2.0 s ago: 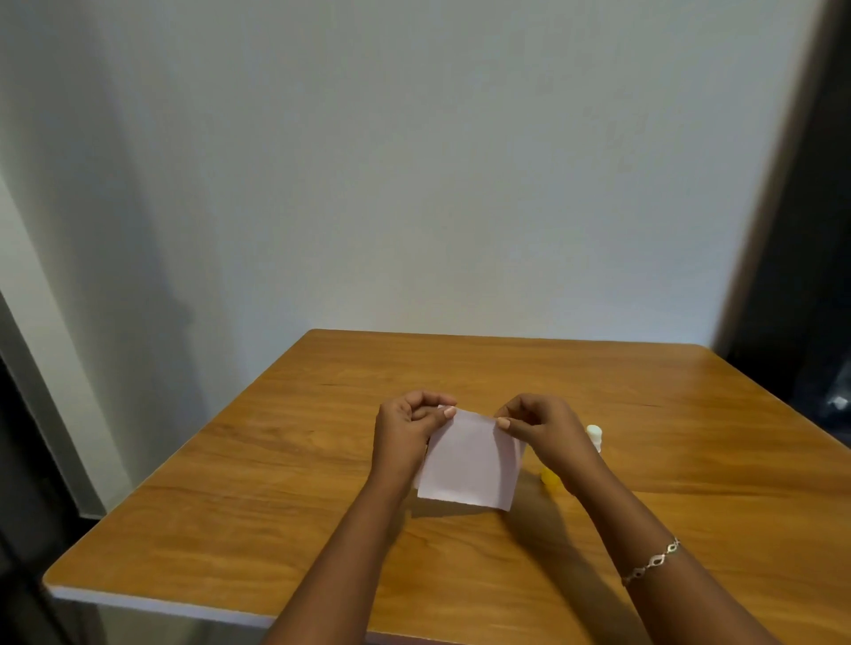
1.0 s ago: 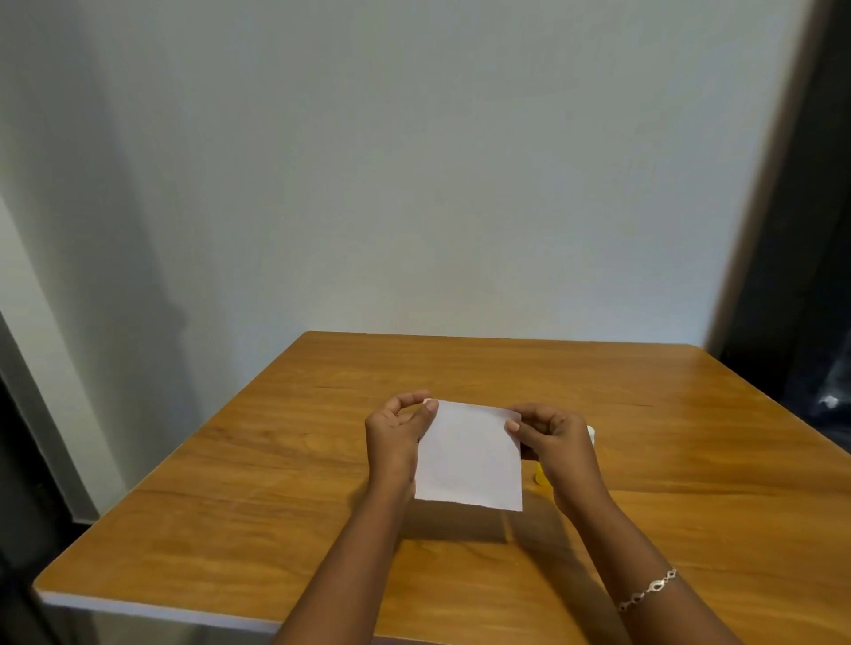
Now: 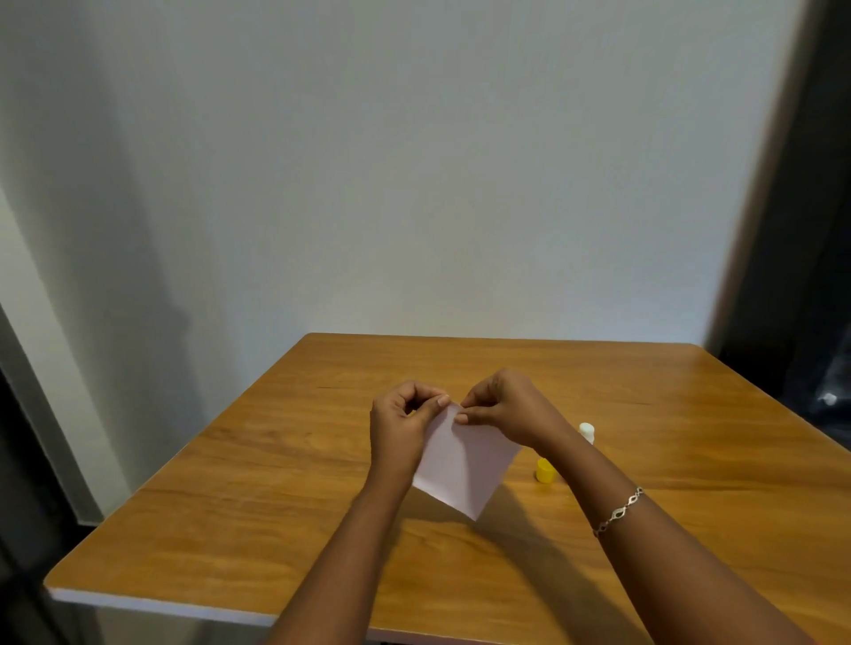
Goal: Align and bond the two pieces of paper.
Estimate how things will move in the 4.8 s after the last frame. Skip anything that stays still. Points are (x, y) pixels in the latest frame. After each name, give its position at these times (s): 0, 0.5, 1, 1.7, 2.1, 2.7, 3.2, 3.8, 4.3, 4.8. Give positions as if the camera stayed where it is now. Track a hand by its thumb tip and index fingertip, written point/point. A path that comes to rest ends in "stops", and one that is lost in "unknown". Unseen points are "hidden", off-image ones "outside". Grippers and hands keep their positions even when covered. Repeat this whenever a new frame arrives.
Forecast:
white paper squares stuck together: (465, 460) (450, 443) (456, 446) (452, 454) (447, 455) (454, 471) (453, 478) (442, 446) (443, 487) (447, 473)
left hand: (445, 396)/(446, 402) (417, 388)/(418, 393) (458, 399)/(459, 382) (458, 396)/(456, 404) (442, 394)/(445, 402) (464, 404)/(463, 388) (474, 409)/(472, 415) (438, 390)/(437, 398) (467, 426)/(471, 413) (470, 416)/(466, 422)
right hand: (454, 412)/(454, 413) (486, 417)/(486, 420) (484, 412)/(488, 417) (473, 435)/(471, 438) (486, 448)/(485, 450) (483, 434)/(487, 439) (466, 433)/(463, 438) (474, 468)/(477, 474) (472, 456)/(480, 467) (460, 442)/(463, 451)

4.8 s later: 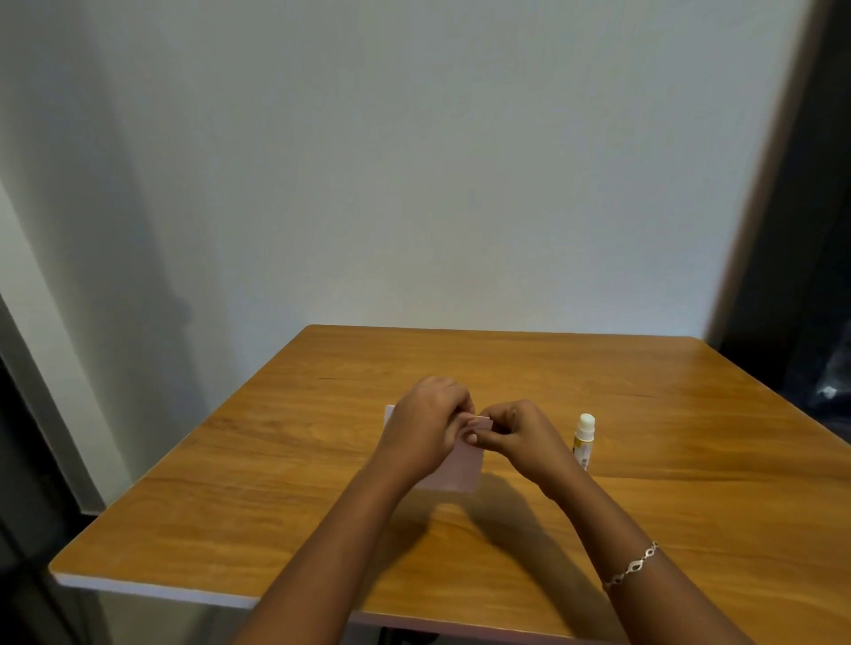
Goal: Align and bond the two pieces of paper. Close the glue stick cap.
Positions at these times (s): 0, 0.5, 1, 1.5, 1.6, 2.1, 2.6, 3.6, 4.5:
white paper squares stuck together: (449, 461) (441, 441) (464, 451) (421, 464) (428, 454) stops
glue stick: (581, 447) (581, 447) (581, 447) (581, 447) (581, 447) (581, 447) (581, 447) (505, 436) (498, 438)
left hand: (472, 406)/(467, 412) (459, 392)/(456, 399) (460, 450)/(456, 454) (450, 468)/(450, 437) (448, 466)/(447, 435) (445, 468)/(444, 434) (477, 481)/(450, 429) (508, 443)/(515, 422) (493, 443)/(501, 426)
right hand: (462, 432)/(464, 441) (460, 466)/(471, 471) (481, 439)/(462, 435) (454, 460)/(448, 451) (453, 466)/(447, 436) (448, 492)/(448, 447) (588, 480)/(589, 482) (492, 458)/(486, 448) (483, 479)/(486, 471)

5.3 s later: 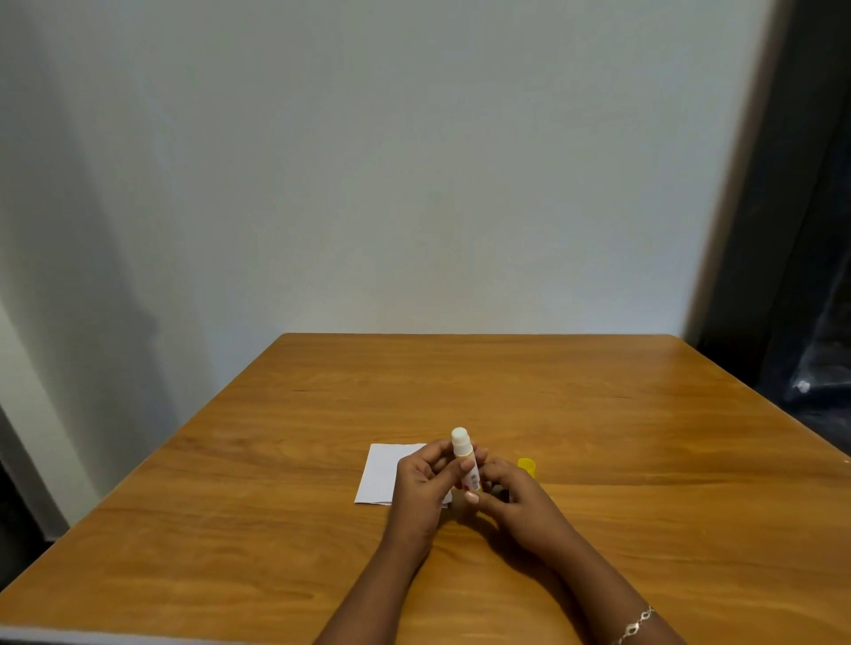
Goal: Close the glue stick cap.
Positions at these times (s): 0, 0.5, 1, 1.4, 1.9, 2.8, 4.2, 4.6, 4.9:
left hand: (472, 460)/(478, 443) (472, 465)/(475, 446) (471, 461)/(475, 445) (469, 458)/(476, 442) (468, 459)/(479, 444) (464, 455)/(475, 442) (466, 456)/(482, 447) (485, 469)/(488, 457) (475, 454)/(466, 446)
right hand: (459, 496)/(458, 484) (464, 492)/(465, 486) (465, 498)/(463, 487) (458, 499)/(455, 483) (463, 500)/(460, 489) (464, 498)/(455, 482) (456, 499)/(454, 486) (456, 518)/(455, 485) (513, 475)/(512, 454)

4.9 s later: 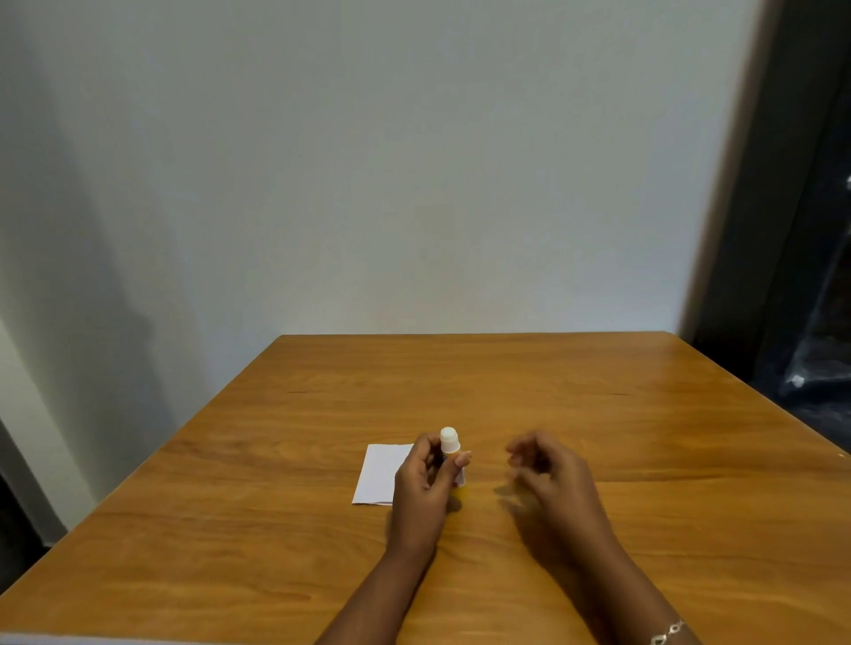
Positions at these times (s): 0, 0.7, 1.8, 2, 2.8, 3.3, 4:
glue stick: (453, 457) (448, 454) (454, 464) (453, 465) (471, 460) (539, 424) (531, 431)
yellow glue stick cap: (516, 457) (501, 440) (472, 447) (472, 446) (497, 442) (542, 402) (533, 411)
left hand: (470, 453)/(461, 445) (465, 455)/(465, 437) (476, 460)/(479, 442) (475, 465)/(482, 451) (480, 467)/(451, 411) (449, 473)/(432, 438) (485, 461)/(463, 424)
right hand: (509, 473)/(507, 452) (495, 451)/(487, 420) (469, 441)/(459, 425) (474, 439)/(471, 429) (467, 449)/(471, 456) (524, 412)/(533, 416) (509, 430)/(528, 422)

